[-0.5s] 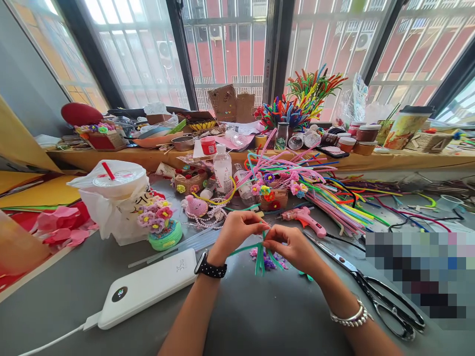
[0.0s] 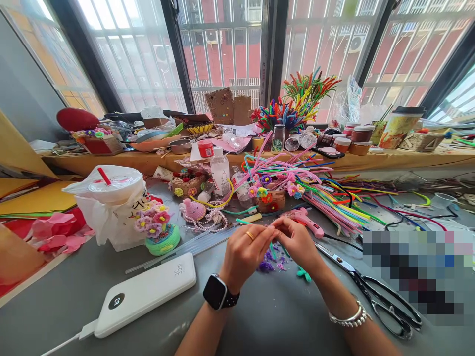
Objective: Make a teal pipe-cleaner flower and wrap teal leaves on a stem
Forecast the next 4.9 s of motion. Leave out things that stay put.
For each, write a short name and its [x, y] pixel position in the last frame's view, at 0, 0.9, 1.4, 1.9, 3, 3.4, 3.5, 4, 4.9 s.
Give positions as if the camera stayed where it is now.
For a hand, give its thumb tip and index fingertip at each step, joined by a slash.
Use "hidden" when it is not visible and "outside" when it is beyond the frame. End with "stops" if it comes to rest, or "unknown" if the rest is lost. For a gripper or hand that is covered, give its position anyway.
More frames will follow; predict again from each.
teal pipe-cleaner bundle: [266, 233] [271, 223] [272, 224] [271, 224] [271, 233] [268, 233] [267, 233] [266, 231] [266, 235]
left hand: [271, 237]/[276, 231] [276, 233]/[263, 225] [275, 232]/[274, 232] [275, 234]/[278, 236] [272, 234]/[273, 236] [274, 239]/[271, 234] [275, 242]/[270, 235] [276, 238]/[271, 224] [270, 232]/[269, 232]
right hand: [269, 230]/[270, 230] [280, 223]/[278, 218] [279, 222]/[282, 219] [277, 221]/[276, 222] [274, 228]/[272, 237] [272, 228]/[270, 236] [271, 228]/[270, 236] [274, 224]/[270, 231] [274, 234]/[270, 236]

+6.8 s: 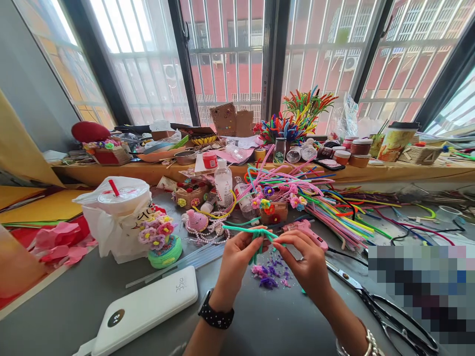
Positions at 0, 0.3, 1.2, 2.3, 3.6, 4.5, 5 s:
teal pipe-cleaner bundle: [260, 236] [261, 236] [281, 253] [265, 238] [265, 243] [270, 251] [269, 249]
left hand: [265, 238]/[267, 229] [265, 237]/[267, 228] [281, 257]/[288, 257] [270, 239]/[275, 233] [272, 243]/[273, 240] [280, 256]/[271, 243] [279, 264]/[271, 241]
right hand: [278, 246]/[274, 246] [273, 252]/[267, 249] [286, 235]/[285, 237] [274, 241]/[274, 250] [272, 247]/[272, 249] [271, 248]/[271, 251] [272, 248]/[275, 255]

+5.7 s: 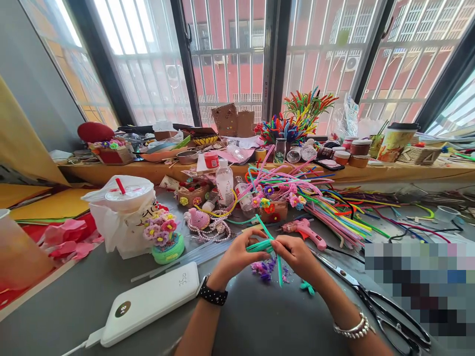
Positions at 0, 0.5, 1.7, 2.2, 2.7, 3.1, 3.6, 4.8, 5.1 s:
teal pipe-cleaner bundle: [267, 244] [270, 240] [275, 234] [282, 228] [269, 246] [268, 241] [269, 240] [274, 251] [274, 247]
left hand: [272, 259]/[268, 242] [272, 252]/[263, 238] [275, 246]/[274, 238] [269, 240]/[267, 237] [271, 240]/[269, 241] [267, 235]/[265, 234] [276, 245]/[271, 238] [268, 242]/[267, 237] [275, 246]/[272, 246]
right hand: [270, 243]/[282, 257] [275, 237]/[285, 252] [282, 231]/[290, 248] [287, 227]/[295, 244] [275, 244]/[276, 250] [276, 239]/[276, 227] [276, 239]/[273, 240] [277, 246]/[279, 252] [279, 240]/[277, 245]

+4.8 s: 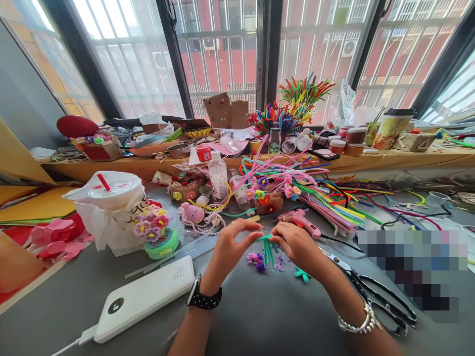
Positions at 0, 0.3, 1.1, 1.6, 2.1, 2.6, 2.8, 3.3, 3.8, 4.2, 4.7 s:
teal pipe-cleaner bundle: [267, 242] [267, 238] [266, 237] [270, 245] [269, 239] [265, 233] [267, 226] [265, 225] [262, 227] stops
left hand: [260, 233]/[260, 228] [267, 237]/[265, 237] [264, 232]/[262, 234] [273, 243]/[271, 248] [270, 238]/[267, 243] [262, 232]/[263, 229] [251, 221]/[250, 216] [261, 227]/[265, 223] [263, 229]/[264, 224] [263, 230]/[263, 225] [257, 224]/[258, 225]
right hand: [270, 236]/[272, 242] [271, 232]/[270, 236] [268, 236]/[264, 240] [272, 230]/[271, 236] [277, 222]/[277, 226] [266, 233]/[264, 235] [273, 226]/[270, 226] [269, 227]/[266, 226] [267, 229]/[264, 230] [267, 231]/[263, 231] [265, 235]/[266, 232]

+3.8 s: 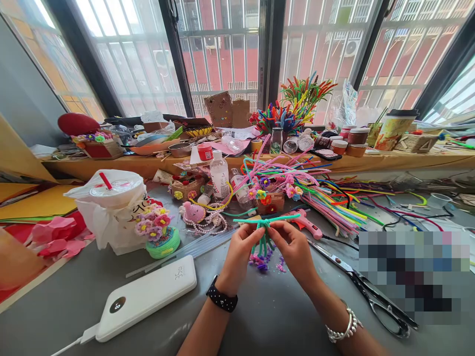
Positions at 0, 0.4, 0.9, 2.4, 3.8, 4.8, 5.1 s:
teal pipe-cleaner bundle: [264, 227] [263, 227] [261, 228] [265, 231] [275, 237] [269, 232] [267, 232]
left hand: [265, 229]/[266, 224] [265, 230]/[265, 225] [260, 224]/[260, 225] [264, 229]/[267, 223] [273, 242]/[280, 237] [269, 237]/[272, 228] [270, 237]/[275, 228]
right hand: [269, 230]/[266, 230] [269, 231]/[265, 231] [267, 235]/[268, 232] [272, 249]/[262, 239] [280, 224]/[281, 228] [287, 216]/[281, 220] [272, 240]/[268, 224]

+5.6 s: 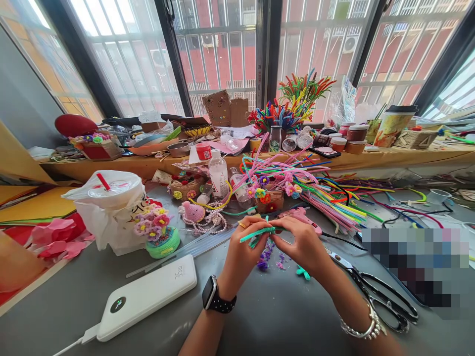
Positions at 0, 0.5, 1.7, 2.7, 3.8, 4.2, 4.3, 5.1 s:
teal pipe-cleaner bundle: [266, 231] [264, 234] [266, 234] [260, 231] [266, 234] [272, 242] [273, 242] [268, 231]
left hand: [267, 234]/[273, 228] [268, 236]/[274, 231] [269, 234]/[270, 229] [261, 228]/[260, 222] [267, 234]/[269, 229] [272, 245]/[278, 242] [273, 246]/[278, 242] [271, 235]/[269, 229]
right hand: [274, 236]/[268, 228] [274, 235]/[269, 233] [270, 235]/[267, 233] [270, 239]/[259, 232] [274, 236]/[269, 238] [277, 226]/[279, 229] [276, 225]/[278, 228] [272, 229]/[270, 232]

